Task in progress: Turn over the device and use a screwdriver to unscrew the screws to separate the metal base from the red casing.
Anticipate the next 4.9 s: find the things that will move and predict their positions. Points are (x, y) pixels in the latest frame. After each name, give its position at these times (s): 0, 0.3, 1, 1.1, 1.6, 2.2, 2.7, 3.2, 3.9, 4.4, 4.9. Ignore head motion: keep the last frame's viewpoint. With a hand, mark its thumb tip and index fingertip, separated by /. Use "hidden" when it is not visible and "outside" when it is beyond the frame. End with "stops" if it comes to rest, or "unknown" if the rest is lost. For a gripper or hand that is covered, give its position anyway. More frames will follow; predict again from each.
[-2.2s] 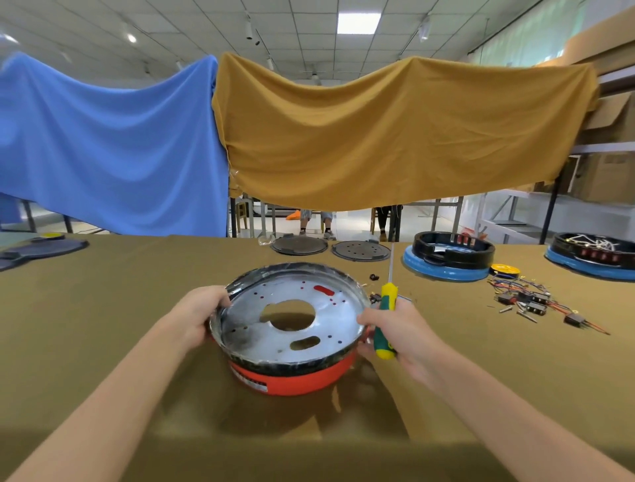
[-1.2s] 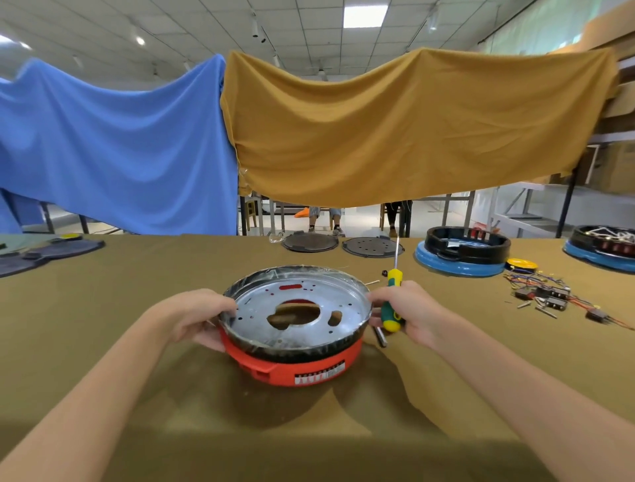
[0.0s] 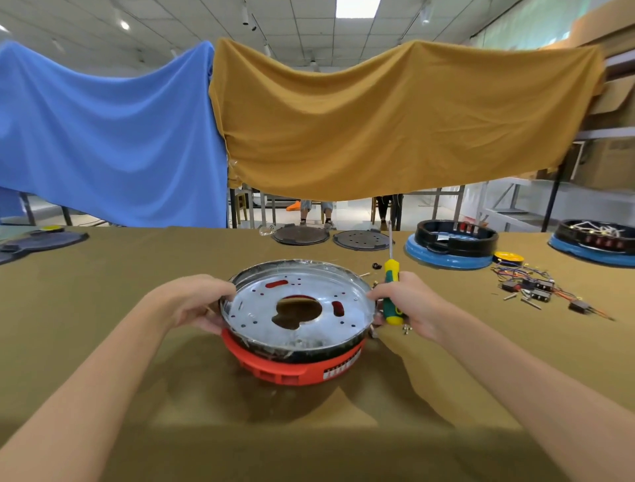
green and yellow screwdriver: (392, 275) (389, 269) (386, 253) (389, 251) (391, 252) (383, 247) (365, 242) (362, 242) stops
left hand: (227, 304)/(237, 311) (253, 294)/(241, 277) (333, 333)/(322, 294) (334, 333)/(321, 295) (334, 333)/(320, 297) (333, 333)/(320, 298) (334, 334)/(321, 298) (332, 334)/(321, 298) (332, 335)/(320, 299) (333, 334)/(322, 298) (335, 333)/(327, 291)
right hand: (367, 296)/(372, 294) (376, 283)/(379, 288) (388, 219)/(404, 226) (392, 217)/(403, 222) (390, 221)/(401, 223) (379, 215)/(389, 216) (351, 222)/(359, 204) (346, 207)/(360, 203) (353, 210)/(343, 208) (355, 210)/(349, 204) (350, 211)/(349, 211)

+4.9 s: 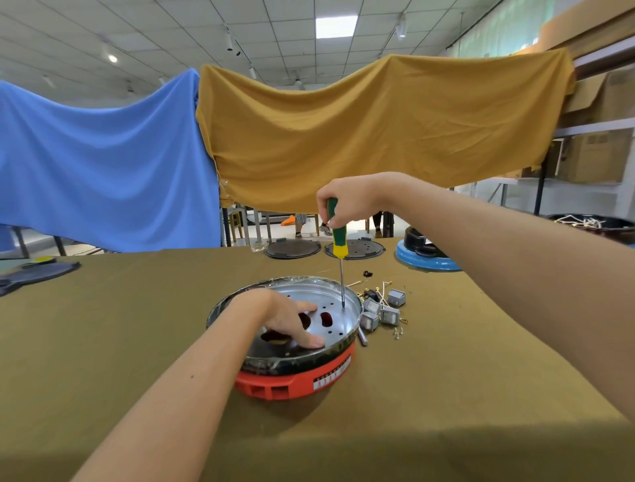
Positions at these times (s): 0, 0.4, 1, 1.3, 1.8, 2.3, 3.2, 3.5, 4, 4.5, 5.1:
right hand: (331, 221)/(330, 221) (316, 218)/(334, 214) (328, 223)/(325, 219) (315, 213)/(345, 205) (311, 211)/(346, 208) (319, 211)/(344, 209) (320, 216)/(340, 212) (333, 212)/(336, 210) (320, 214)/(327, 213) (319, 214)/(330, 210) (337, 218)/(325, 205)

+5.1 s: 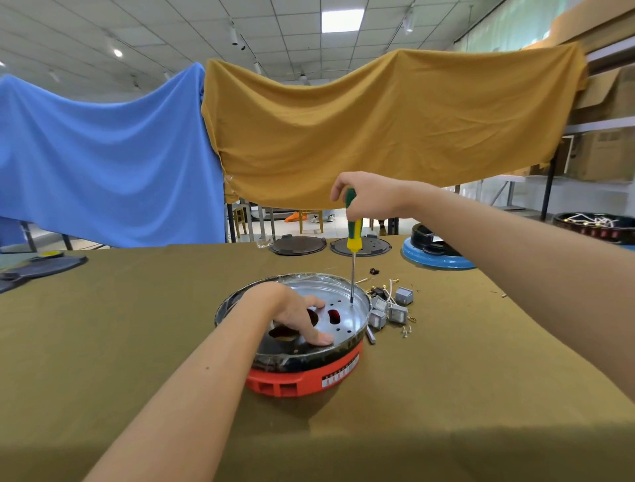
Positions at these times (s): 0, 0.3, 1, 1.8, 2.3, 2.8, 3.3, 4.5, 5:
green and yellow screwdriver: (354, 244) (356, 243) (357, 243) (361, 243) (351, 244) (368, 229) (371, 243) (376, 269) (381, 261)
small dark screw: hidden hidden (352, 301) (352, 302) (346, 293) (340, 285) (316, 278) hidden hidden
left hand: (331, 341)/(324, 299) (330, 341)/(323, 299) (332, 342)/(324, 299) (347, 304)/(349, 298) (348, 300)/(344, 302) (342, 291)/(342, 289) (314, 280)/(316, 281) (313, 282)/(317, 282) (357, 277)/(358, 286)
right hand: (346, 215)/(334, 202) (331, 203)/(346, 204) (350, 209)/(335, 192) (332, 207)/(348, 200) (340, 211)/(335, 200) (373, 194)/(373, 184) (393, 222)/(395, 216) (400, 269)/(403, 269) (355, 286)/(359, 279)

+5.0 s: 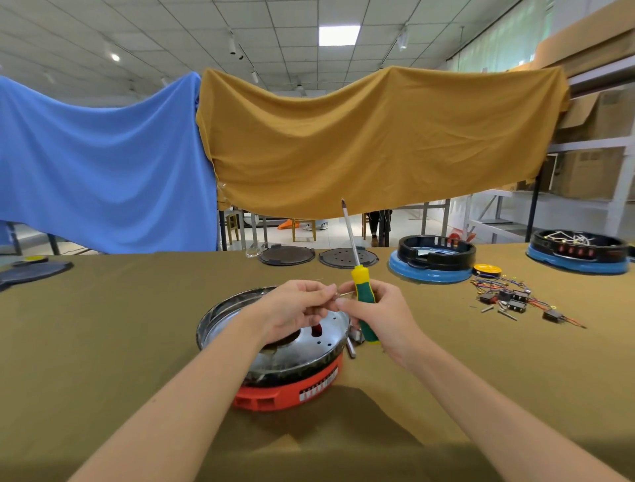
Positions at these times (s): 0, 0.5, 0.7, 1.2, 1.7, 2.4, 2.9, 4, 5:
round metal base pan: (273, 335) (273, 335) (273, 335) (273, 335) (273, 335) (275, 335) (266, 328) (258, 318) (266, 303)
red plastic ring casing: (277, 385) (277, 385) (277, 385) (277, 385) (277, 385) (271, 383) (259, 377) (253, 364) (263, 348)
green and yellow screwdriver: (361, 277) (390, 290) (399, 312) (393, 326) (409, 318) (369, 310) (363, 307) (330, 344) (330, 344)
left hand: (338, 293)/(338, 302) (339, 321)/(337, 307) (335, 332)/(332, 320) (335, 334)/(333, 315) (245, 288)/(255, 281) (217, 312)/(238, 317) (211, 329)/(231, 317) (205, 317)/(223, 305) (210, 315)/(232, 314)
right hand: (335, 302)/(340, 295) (372, 303)/(375, 312) (391, 329)/(395, 338) (390, 347)/(390, 347) (395, 332)/(405, 345) (349, 307)/(346, 320) (348, 302)/(336, 310) (300, 350)/(303, 303) (308, 341)/(311, 345)

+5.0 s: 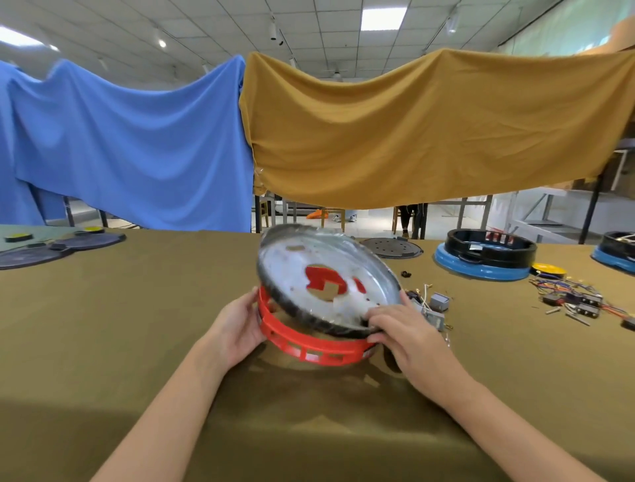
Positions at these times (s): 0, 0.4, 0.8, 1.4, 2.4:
round metal base pan: (328, 281) (352, 253) (417, 257) (394, 220) (390, 281)
red plastic ring casing: (316, 328) (318, 313) (273, 286) (274, 287) (281, 285)
left hand: (263, 291)/(285, 291) (251, 283)/(268, 293) (212, 271)/(224, 282) (247, 281)/(234, 294) (267, 309)/(265, 302)
right hand: (370, 324)/(369, 328) (394, 310)/(384, 310) (441, 289)/(429, 278) (415, 267)/(416, 264) (429, 309)/(420, 281)

